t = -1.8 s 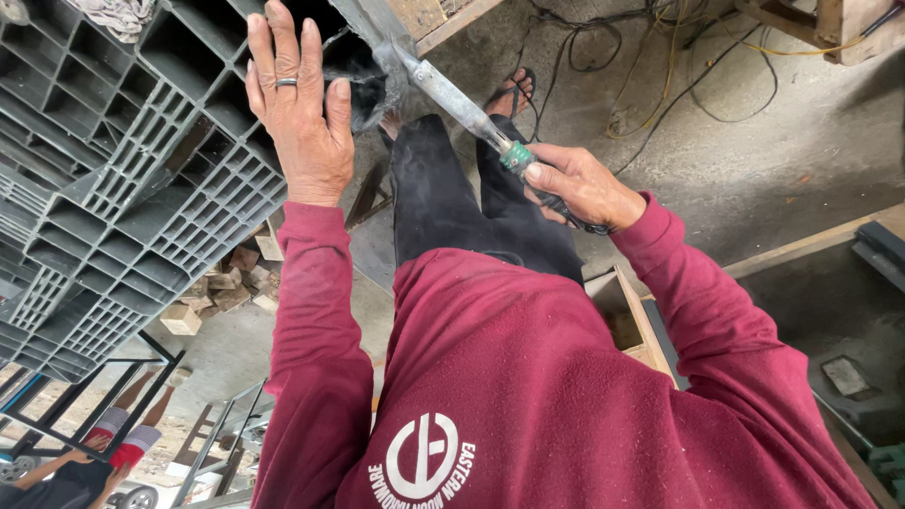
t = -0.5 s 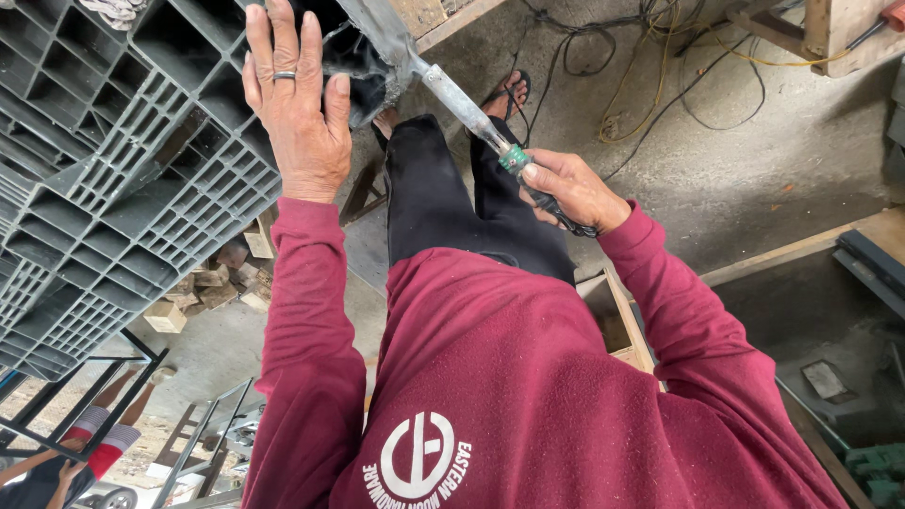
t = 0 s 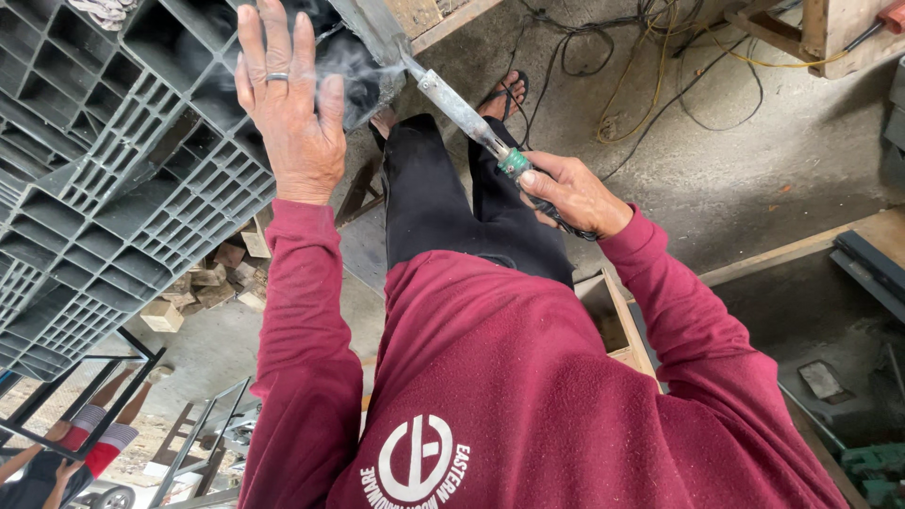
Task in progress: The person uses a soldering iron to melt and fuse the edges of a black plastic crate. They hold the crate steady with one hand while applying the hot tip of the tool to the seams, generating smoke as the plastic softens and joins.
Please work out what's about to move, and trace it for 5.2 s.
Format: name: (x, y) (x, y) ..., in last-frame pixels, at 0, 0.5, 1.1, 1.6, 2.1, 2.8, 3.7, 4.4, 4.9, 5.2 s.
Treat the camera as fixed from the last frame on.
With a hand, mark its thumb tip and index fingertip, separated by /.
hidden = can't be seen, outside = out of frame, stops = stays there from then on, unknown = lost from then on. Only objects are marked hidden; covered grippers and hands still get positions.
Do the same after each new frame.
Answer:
soldering iron with green handle: (499, 150) (498, 140) (498, 136) (498, 133) (487, 161) (498, 140) (501, 112) (503, 125) (502, 139) (499, 150)
right hand: (523, 176)/(504, 170) (524, 163)/(504, 162) (528, 155)/(507, 160) (519, 155)/(504, 156) (507, 187)/(490, 179) (516, 163)/(501, 163) (524, 131)/(513, 141) (529, 147)/(511, 150) (531, 162)/(509, 162) (531, 174)/(504, 171)

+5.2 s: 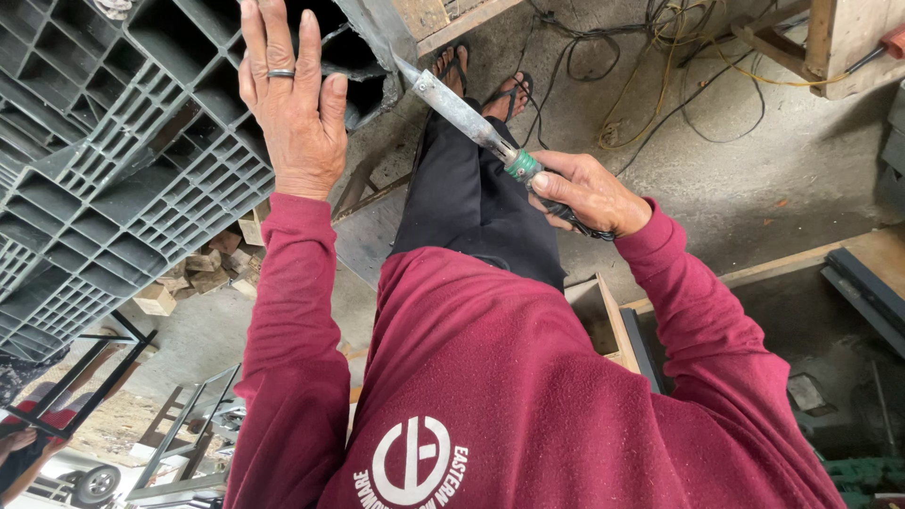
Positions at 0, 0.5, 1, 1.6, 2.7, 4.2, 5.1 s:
soldering iron with green handle: (506, 154) (504, 163) (489, 165) (488, 167) (488, 152) (481, 148) (463, 136)
left hand: (340, 71)/(311, 12) (337, 70)/(306, 10) (330, 69)/(297, 8) (334, 71)/(302, 8) (330, 74)/(299, 14) (328, 52)/outside (327, 16)/outside
right hand: (537, 180)/(510, 175) (532, 191)/(507, 182) (506, 194)/(490, 178) (510, 198)/(491, 185) (506, 180)/(491, 172) (501, 177)/(480, 168) (480, 172)/(459, 154)

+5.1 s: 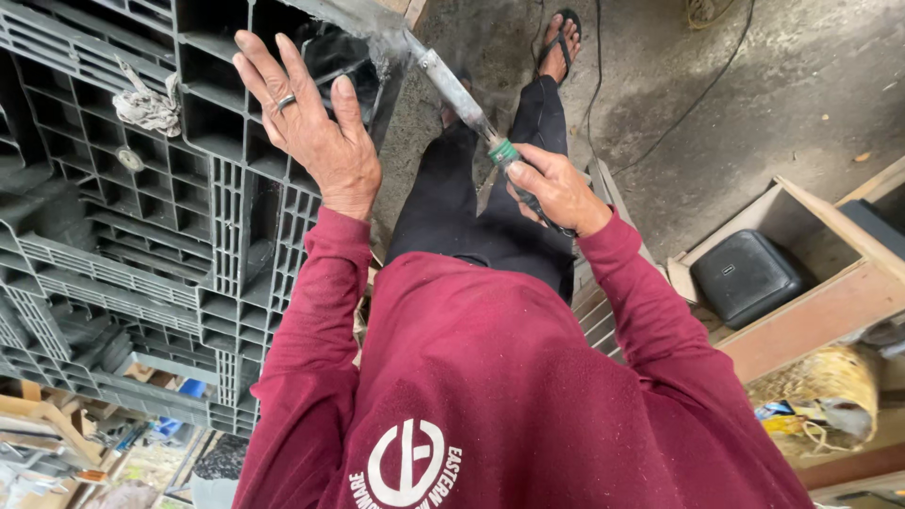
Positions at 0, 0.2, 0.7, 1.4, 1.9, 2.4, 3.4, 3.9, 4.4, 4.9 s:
soldering iron with green handle: (491, 139) (479, 150) (433, 175) (446, 168) (443, 166) (443, 162) (430, 173) (432, 167) (420, 186) (417, 191)
left hand: (344, 82)/(284, 46) (342, 76)/(276, 38) (344, 70)/(264, 29) (338, 78)/(261, 33) (332, 75)/(257, 30) (334, 76)/(255, 32) (337, 75)/(257, 24) (335, 79)/(259, 27) stops
right hand: (512, 167)/(494, 155) (497, 181)/(480, 166) (439, 216)/(430, 190) (454, 208)/(444, 183) (450, 205)/(443, 178) (450, 199)/(439, 176) (434, 211)/(427, 184) (436, 202)/(426, 180) (425, 224)/(418, 197) (422, 228)/(414, 199)

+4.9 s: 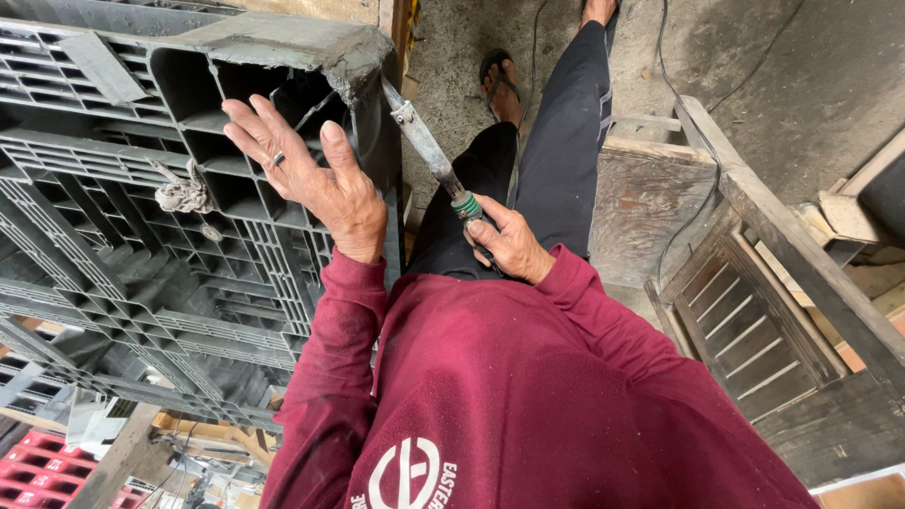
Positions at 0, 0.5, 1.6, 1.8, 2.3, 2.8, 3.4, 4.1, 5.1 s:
soldering iron with green handle: (455, 189) (454, 187) (458, 174) (461, 170) (462, 166) (470, 155) (504, 131) (518, 120) (532, 91)
left hand: (331, 125)/(257, 104) (334, 121)/(260, 100) (336, 129)/(261, 109) (338, 128)/(261, 108) (340, 129)/(262, 109) (334, 128)/(257, 111) (328, 130)/(259, 104) (339, 143)/(270, 120) (407, 126)/(315, 90)
right hand: (472, 225)/(456, 197) (471, 223)/(455, 195) (468, 214)/(461, 182) (471, 210)/(463, 178) (474, 205)/(463, 175) (488, 190)/(471, 167) (536, 157)/(511, 151) (551, 139)/(528, 138) (567, 112)/(540, 113)

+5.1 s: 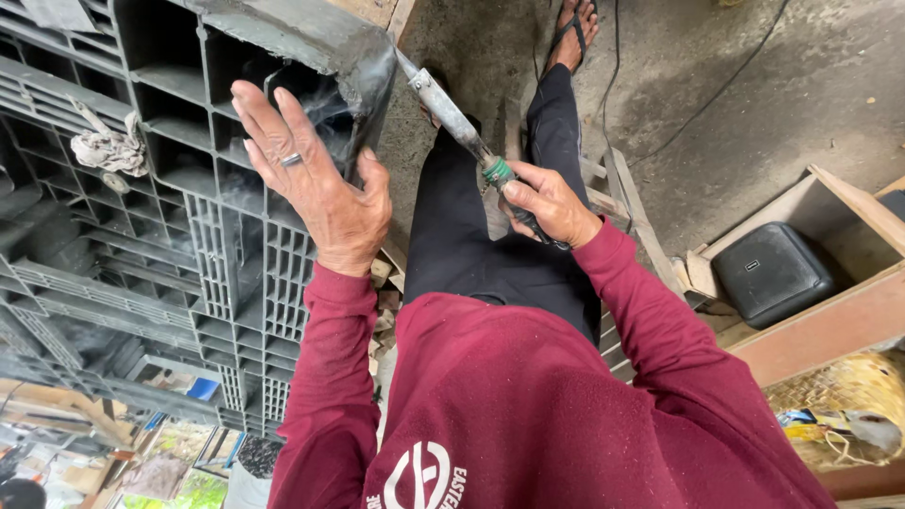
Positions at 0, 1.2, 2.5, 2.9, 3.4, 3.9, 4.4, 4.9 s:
soldering iron with green handle: (484, 157) (434, 197) (452, 184) (482, 168) (487, 169) (482, 170) (463, 188) (453, 200)
crumpled gray rag with a small flat strip: (110, 150) (110, 150) (110, 150) (110, 150) (110, 150) (110, 150) (110, 150) (86, 146)
left hand: (363, 154)/(280, 99) (349, 148)/(257, 98) (345, 153)/(254, 102) (349, 152)/(264, 107) (347, 151)/(269, 102) (339, 154)/(273, 96) (328, 152)/(266, 106) (125, 153)/(66, 109)
right hand: (507, 185)/(486, 177) (439, 237)/(435, 204) (472, 219)/(457, 193) (509, 199)/(487, 181) (515, 201)/(492, 183) (510, 200)/(487, 179) (488, 224)/(468, 202) (464, 243)/(458, 203)

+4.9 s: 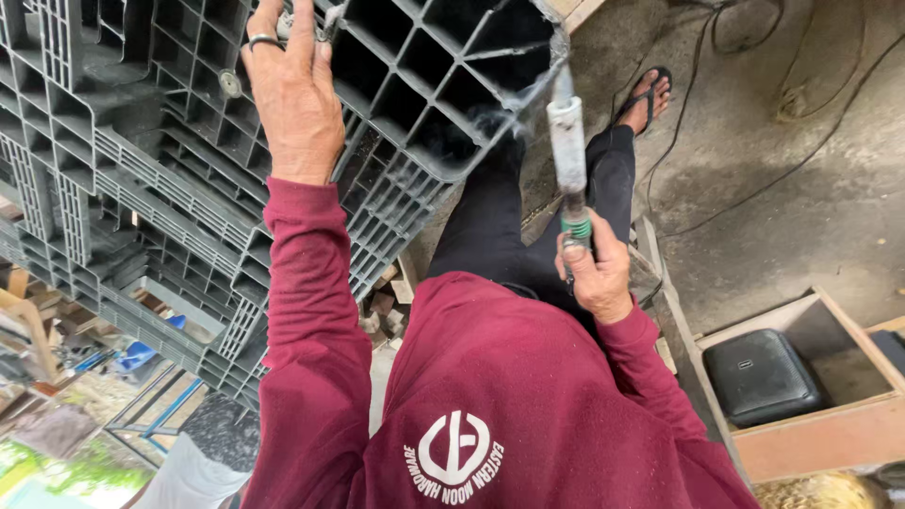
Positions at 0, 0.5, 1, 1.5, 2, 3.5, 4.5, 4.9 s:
soldering iron with green handle: (574, 202) (615, 184) (622, 188) (627, 180) (632, 179) (486, 171) (475, 128) (467, 123)
crumpled gray rag with a small flat strip: (305, 24) (527, 95) (515, 77) (508, 65) (502, 58) hidden outside outside
left hand: (325, 45)/outside (497, 118)/(519, 79) (548, 37)/(533, 42) (513, 87)/(503, 83) (514, 104)/(518, 74) outside outside outside
right hand: (569, 245)/(574, 207) (603, 232)/(605, 193) (609, 236)/(606, 198) (611, 230)/(608, 192) (616, 233)/(613, 189) (517, 218)/(468, 210) (499, 192)/(463, 176) (489, 184)/(454, 171)

